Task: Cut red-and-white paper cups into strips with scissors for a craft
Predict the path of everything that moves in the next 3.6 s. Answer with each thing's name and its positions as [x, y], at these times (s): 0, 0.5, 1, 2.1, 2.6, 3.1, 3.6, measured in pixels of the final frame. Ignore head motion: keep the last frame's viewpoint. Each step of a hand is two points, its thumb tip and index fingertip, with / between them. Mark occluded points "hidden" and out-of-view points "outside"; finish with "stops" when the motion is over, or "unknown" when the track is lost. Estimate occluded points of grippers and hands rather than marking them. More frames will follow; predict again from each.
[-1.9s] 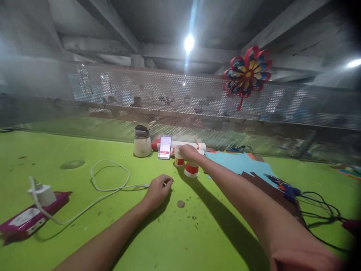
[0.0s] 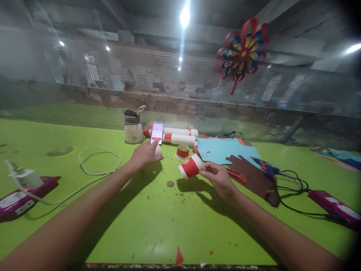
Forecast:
short stack of red-and-white paper cups: [156, 153] [171, 142] [174, 144] [162, 162] stops
red-and-white paper cup: [192, 166] [189, 174] [189, 175] [172, 144] stops
red-and-white paper cup: [183, 153] [183, 153] [183, 153] [183, 153] [184, 153] [191, 155] [187, 152]
left hand: [164, 157]/[160, 141] [175, 145]/[173, 140] [178, 146]/[177, 142] [171, 157]/[165, 151] [169, 158]/[163, 151] stops
right hand: [199, 171]/[195, 169] [196, 185]/[190, 187] [196, 184]/[190, 187] [170, 142]/[171, 139] [182, 152]/[184, 144] [193, 153]/[194, 146] [189, 150]/[189, 147]

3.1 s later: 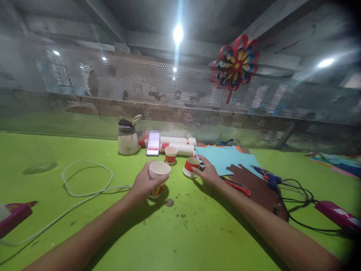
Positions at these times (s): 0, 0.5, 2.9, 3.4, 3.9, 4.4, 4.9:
short stack of red-and-white paper cups: [158, 178] [158, 178] [162, 175] [162, 176] [162, 176] [162, 176] [168, 184]
red-and-white paper cup: [191, 167] [187, 164] [199, 141] [200, 141] hidden hidden hidden
left hand: [167, 176]/[160, 165] [167, 176]/[161, 164] [168, 172]/[159, 165] [170, 173]/[161, 164] [170, 173]/[162, 165] [170, 176]/[163, 165] [178, 193]/[172, 175]
right hand: [193, 165]/[194, 157] [188, 162]/[189, 158] [199, 137]/[200, 137] [200, 137]/[200, 136] unknown

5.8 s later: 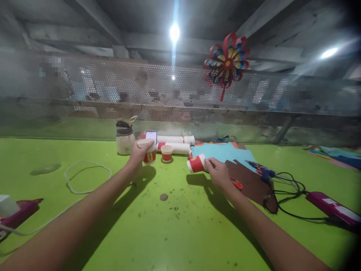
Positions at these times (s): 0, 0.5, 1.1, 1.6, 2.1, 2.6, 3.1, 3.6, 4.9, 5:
short stack of red-and-white paper cups: [148, 151] [166, 142] [166, 150] [167, 148] [169, 150] stops
red-and-white paper cup: [197, 163] [187, 175] [185, 171] [186, 173] [184, 170] [177, 170] [153, 167] [164, 181] hidden hidden
left hand: [155, 142]/[149, 140] [167, 135]/[165, 133] [168, 144]/[165, 142] [168, 141]/[165, 138] [176, 149]/[166, 139] [169, 171]/[172, 166] [156, 162]/[156, 161] [169, 176]/[166, 173] unknown
right hand: [203, 159]/[204, 160] [192, 169]/[194, 176] [190, 175]/[190, 181] [190, 173]/[192, 177] [186, 178]/[185, 179] [184, 182]/[179, 183] [205, 184]/[203, 183] [226, 179]/[225, 175] unknown

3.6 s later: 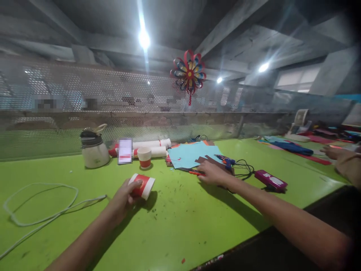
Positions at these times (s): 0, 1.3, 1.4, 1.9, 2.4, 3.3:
red-and-white paper cup: [142, 187] hidden hidden hidden [146, 192] [134, 181]
orange utility knife: [195, 173] [195, 173] [195, 173] [195, 173] [195, 173] [202, 166]

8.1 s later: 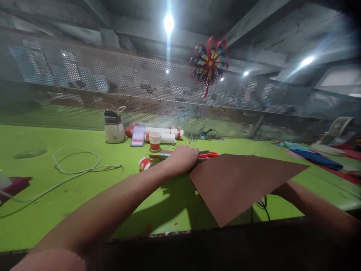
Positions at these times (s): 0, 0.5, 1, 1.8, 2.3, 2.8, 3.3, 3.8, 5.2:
red-and-white paper cup: [145, 164] [145, 164] [145, 164] [145, 164] [145, 164] [145, 164] [145, 164] [145, 164] [147, 172]
pile of colored paper sheets: [169, 154] [181, 158] [183, 162] [190, 170] stops
brown paper sheet: [240, 183] [213, 194] [159, 211] [155, 220] [155, 220] [158, 230] [175, 159] [177, 162] [177, 162]
orange utility knife: [204, 156] [185, 163] [167, 165] [126, 175] [119, 166] [109, 171] hidden hidden [97, 175]
scissors with red and yellow handles: hidden hidden [203, 183] [228, 209] [217, 187] [209, 171] [213, 166] [213, 169] [205, 167]
left hand: [192, 155]/[193, 157] [171, 166]/[174, 165] [158, 168]/[160, 168] [121, 183]/[123, 182] [120, 169]/[118, 167] [142, 200]/[143, 190] [161, 143]/[158, 148] unknown

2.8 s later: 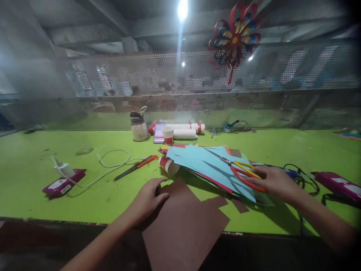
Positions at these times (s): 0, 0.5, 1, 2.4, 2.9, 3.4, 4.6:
red-and-white paper cup: [169, 165] [169, 165] [169, 165] [169, 169] [142, 164] [165, 161] [156, 154]
brown paper sheet: [183, 224] [196, 156] [199, 159] stops
orange utility knife: [137, 166] hidden hidden [127, 171] stops
scissors with red and yellow handles: [237, 169] [243, 163] [242, 166] [232, 164] [231, 168] [224, 172] [224, 161]
left hand: [166, 194]/[167, 185] [182, 140]/[179, 145] unknown
right hand: [245, 176]/[248, 179] [246, 168]/[250, 171] [246, 171]/[249, 173] [233, 165]/[240, 170] [234, 169]/[240, 171] [228, 174]/[234, 175] [224, 167]/[230, 168]

